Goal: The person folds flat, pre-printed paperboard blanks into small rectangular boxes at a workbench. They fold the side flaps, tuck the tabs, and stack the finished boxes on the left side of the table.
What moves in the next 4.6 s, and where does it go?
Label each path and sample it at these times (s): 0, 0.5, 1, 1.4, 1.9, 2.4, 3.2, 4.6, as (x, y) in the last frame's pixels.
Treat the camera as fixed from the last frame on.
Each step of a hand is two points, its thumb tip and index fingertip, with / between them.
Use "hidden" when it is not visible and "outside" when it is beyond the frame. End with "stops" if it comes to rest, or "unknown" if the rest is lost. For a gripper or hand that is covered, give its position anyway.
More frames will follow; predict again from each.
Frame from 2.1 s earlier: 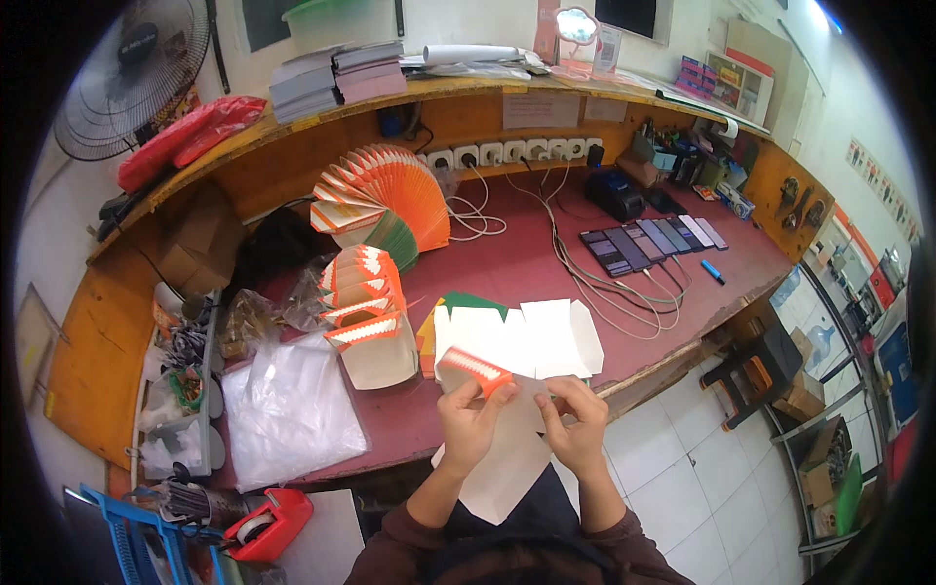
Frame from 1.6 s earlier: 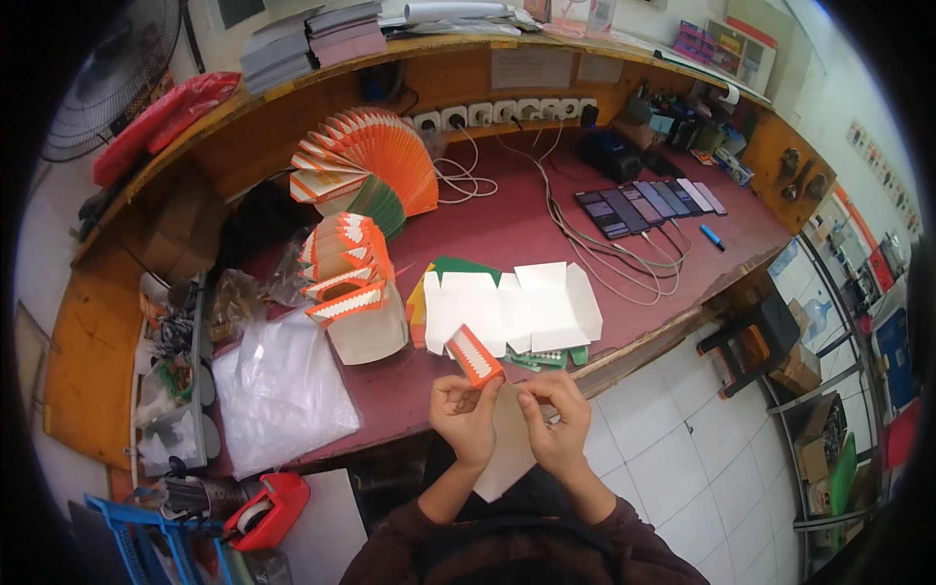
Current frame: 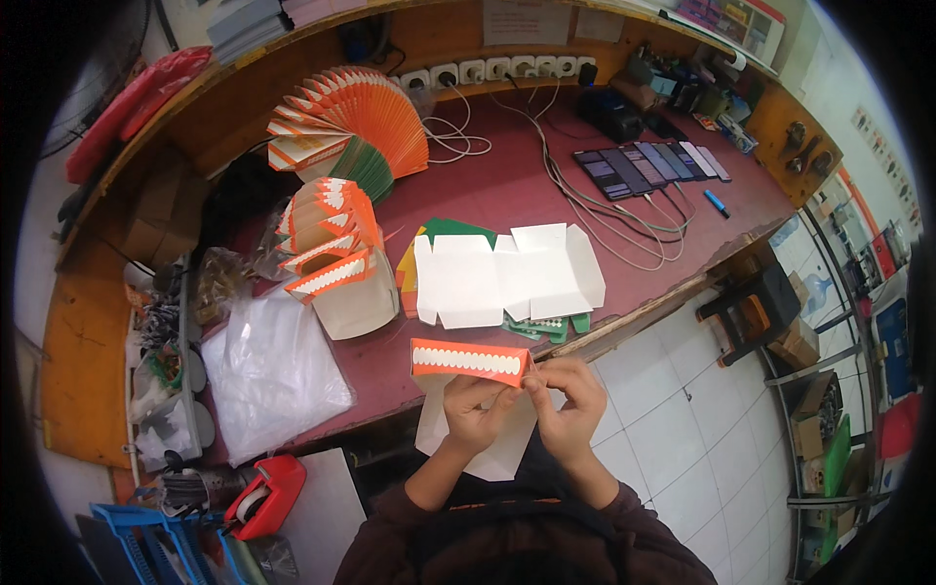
orange and white printed paperboard box: (475, 395) (463, 341) (471, 370) (444, 375) (465, 401) (464, 415) (480, 407) (523, 374)
left hand: (519, 389)/(515, 373) (485, 354)/(467, 330) (443, 332)/(457, 347) (515, 407)/(499, 360) (510, 402)/(505, 382) (507, 405)/(502, 382) (529, 408)/(525, 391) (524, 440)/(520, 430)
right hand: (525, 381)/(532, 374) (501, 409)/(487, 392) (524, 379)/(537, 364) (541, 383)/(542, 377) (538, 384)/(542, 378) (540, 390)/(544, 385) (543, 379)/(538, 372) (528, 363)/(541, 352)

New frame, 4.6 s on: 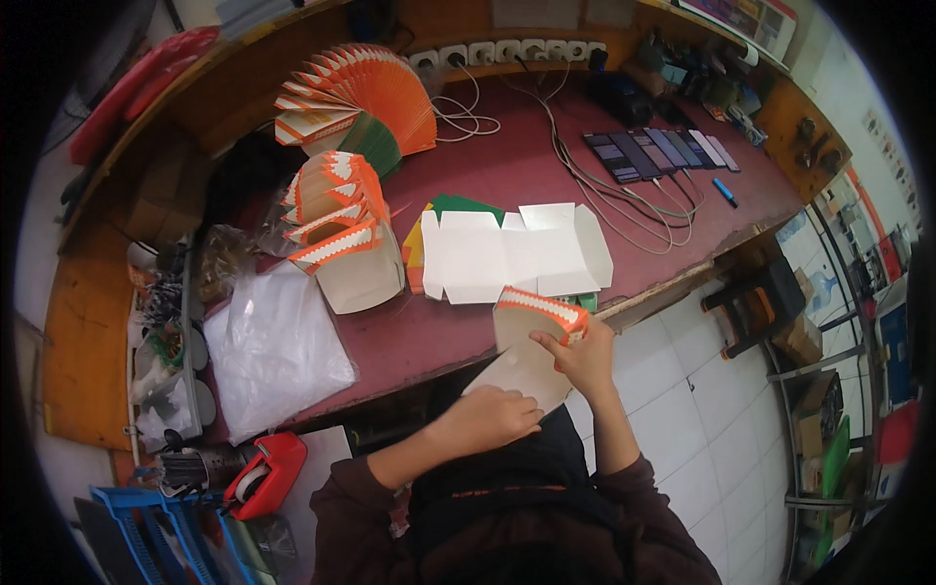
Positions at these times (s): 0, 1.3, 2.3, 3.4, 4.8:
orange and white printed paperboard box: (529, 351) (469, 332) (353, 270) (367, 272) hidden
small stack of nested paperboard boxes: (344, 228) (344, 228) (338, 236) (358, 257) (333, 394)
left hand: (529, 419)/(525, 408) (369, 321)/(372, 310) (331, 274)/(324, 244) (351, 289)/(339, 254) (365, 409)/(364, 400)
right hand: (535, 341)/(548, 329) (481, 334)/(475, 306) (348, 273)/(366, 192) (336, 193)/(341, 176) (374, 339)/(360, 313)

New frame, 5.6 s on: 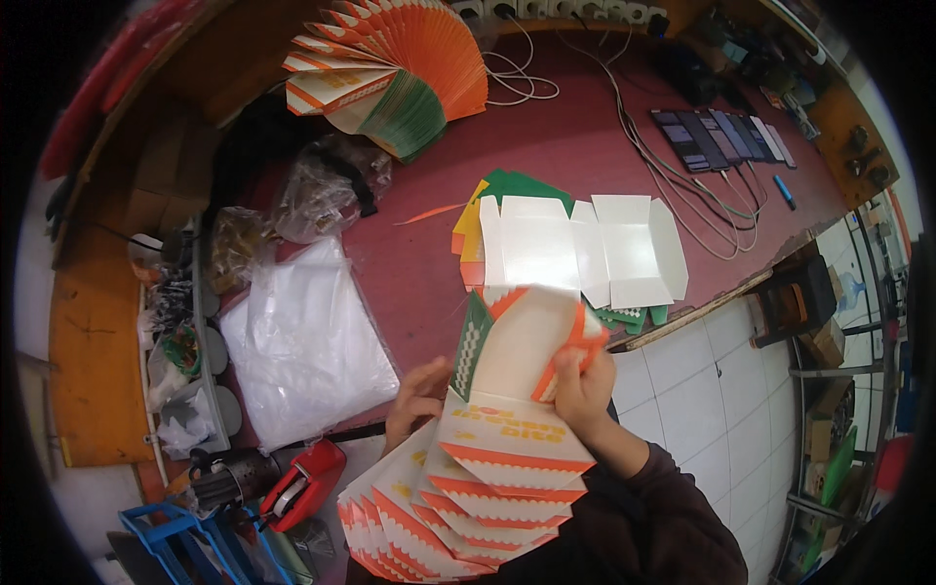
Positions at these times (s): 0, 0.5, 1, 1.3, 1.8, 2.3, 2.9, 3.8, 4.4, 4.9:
orange and white printed paperboard box: hidden hidden (384, 298) (378, 294) (361, 303) (377, 280) (367, 268) (382, 292) stops
small stack of nested paperboard boxes: (483, 446) (399, 434) (368, 261) (365, 252) (348, 262) (373, 269) (364, 253) (372, 250) stops
printed paperboard box blank: (582, 250) (582, 250) (582, 250) (582, 250) (582, 250) (582, 250) (582, 250) (605, 233) (638, 292) (664, 289)
left hand: (455, 429)/(451, 414) (401, 378)/(391, 347) (381, 288)/(352, 264) (393, 300)/(333, 290) (459, 318)/(437, 306) (474, 331)/(448, 308) (452, 298)/(425, 278) (631, 287)/(615, 260) (653, 354)/(653, 345) (635, 366)/(628, 338)
right hand: (559, 348)/(544, 342) (463, 426)/(453, 321) (392, 256)/(411, 228) (410, 245)/(423, 225) (357, 263)/(380, 171) (361, 203)/(350, 173) (384, 209)/(377, 168) (665, 248)/(668, 234) (678, 350)/(686, 345) (631, 400)/(652, 354)

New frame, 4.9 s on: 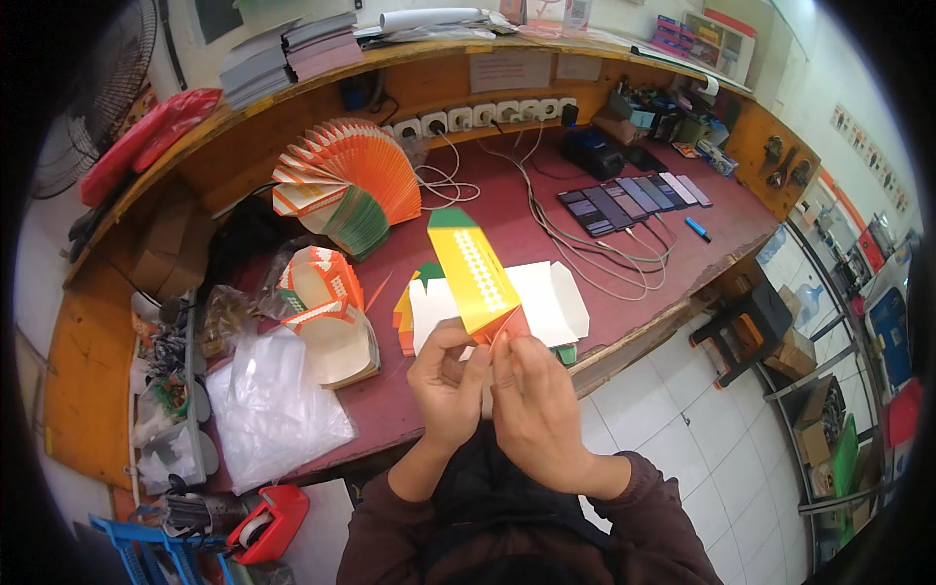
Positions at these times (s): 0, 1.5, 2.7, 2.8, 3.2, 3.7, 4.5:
printed paperboard box blank: (478, 285) (460, 394) (445, 412) (438, 425) (439, 370) (505, 408) (453, 409)
left hand: (492, 353)/(481, 333) (503, 400)/(493, 383) (516, 421)/(521, 409) (522, 431)/(526, 414) (486, 416)/(494, 394) (507, 412)/(495, 389) (491, 412)/(489, 406)
right hand: (505, 387)/(503, 342) (509, 400)/(505, 381) (528, 415)/(536, 408) (529, 414)/(538, 410) (508, 442)/(513, 408) (536, 412)/(538, 407) (531, 389)/(531, 389)

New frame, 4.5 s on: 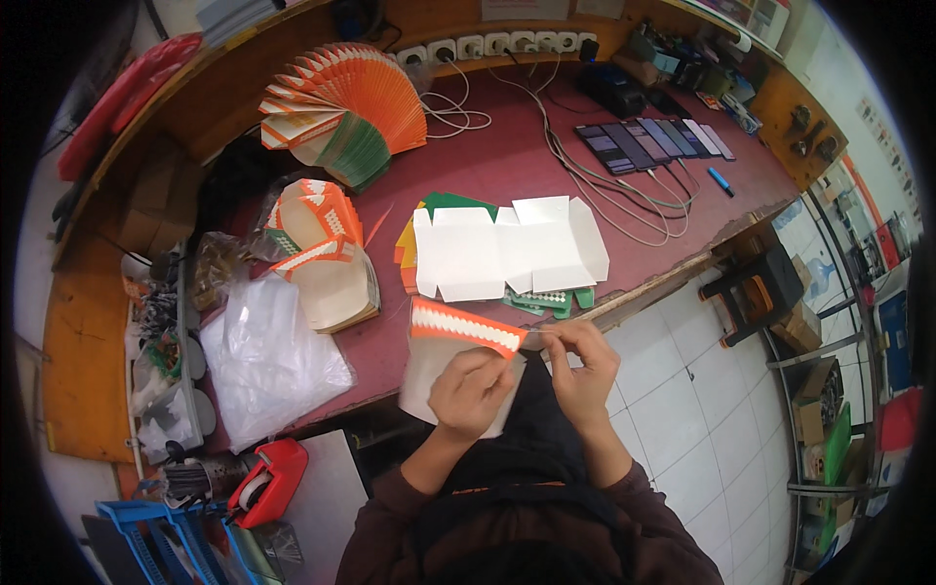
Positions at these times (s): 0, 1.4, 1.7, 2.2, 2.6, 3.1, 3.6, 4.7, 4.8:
printed paperboard box blank: (461, 358) (471, 331) (465, 331) (433, 359) (439, 339) (506, 395) (454, 378) (475, 311) (515, 316)
left hand: (503, 361)/(501, 356) (419, 331)/(425, 306) (501, 349)/(489, 326) (495, 362)/(479, 342) (494, 350)/(483, 328) (514, 344)/(502, 321) (506, 339)/(496, 316) (518, 367)/(517, 359) (531, 398)/(533, 389)
right hand: (548, 337)/(548, 336) (541, 347)/(551, 325) (543, 342)/(549, 337) (508, 374)/(511, 346) (525, 361)/(533, 324) (554, 344)/(551, 337) (547, 341)/(549, 328) (534, 346)/(536, 303) (533, 329)/(546, 290)

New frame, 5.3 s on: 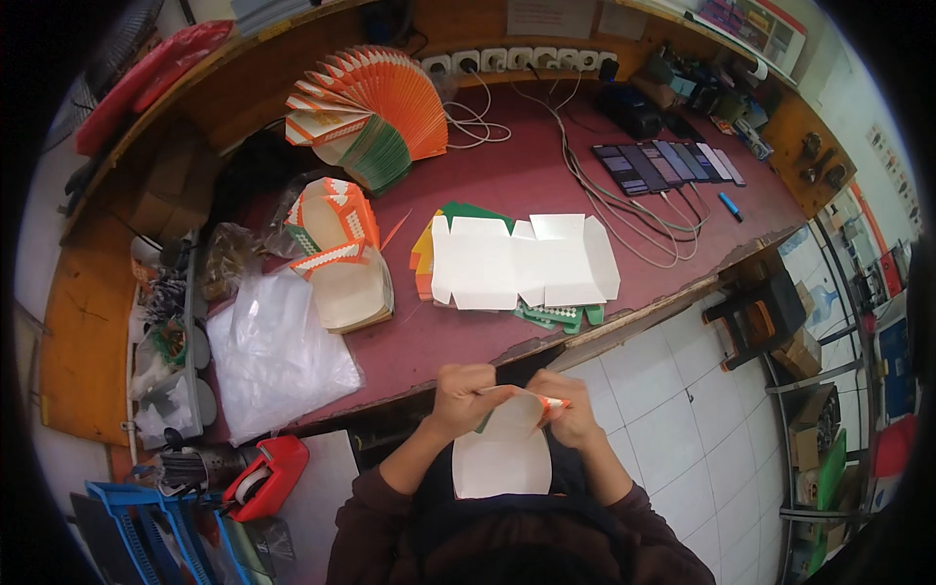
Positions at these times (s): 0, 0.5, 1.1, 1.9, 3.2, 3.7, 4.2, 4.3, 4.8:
small stack of nested paperboard boxes: (339, 250) (339, 250) (336, 243) (340, 273) (344, 238) stops
printed paperboard box blank: (505, 439) (523, 420) (395, 264) (352, 306) (349, 259) stops
printed paperboard box blank: (524, 263) (524, 263) (524, 263) (524, 263) (481, 271) (506, 263) (476, 338) (466, 331) (466, 370)
left hand: (516, 396)/(483, 399) (508, 428)/(513, 441) (335, 289)/(327, 274) (384, 353)/(364, 339) (549, 314)/(538, 276) (493, 289)/(493, 272) (542, 393)/(552, 381) (547, 393)/(550, 383) (542, 410)/(536, 386)
right hand: (533, 397)/(532, 401) (538, 344)/(549, 360) (416, 279)/(425, 258) (402, 315)/(402, 304) (533, 314)/(548, 261) (556, 325)/(539, 301) (579, 370)/(592, 369) (564, 378)/(579, 376) (548, 399)/(558, 390)

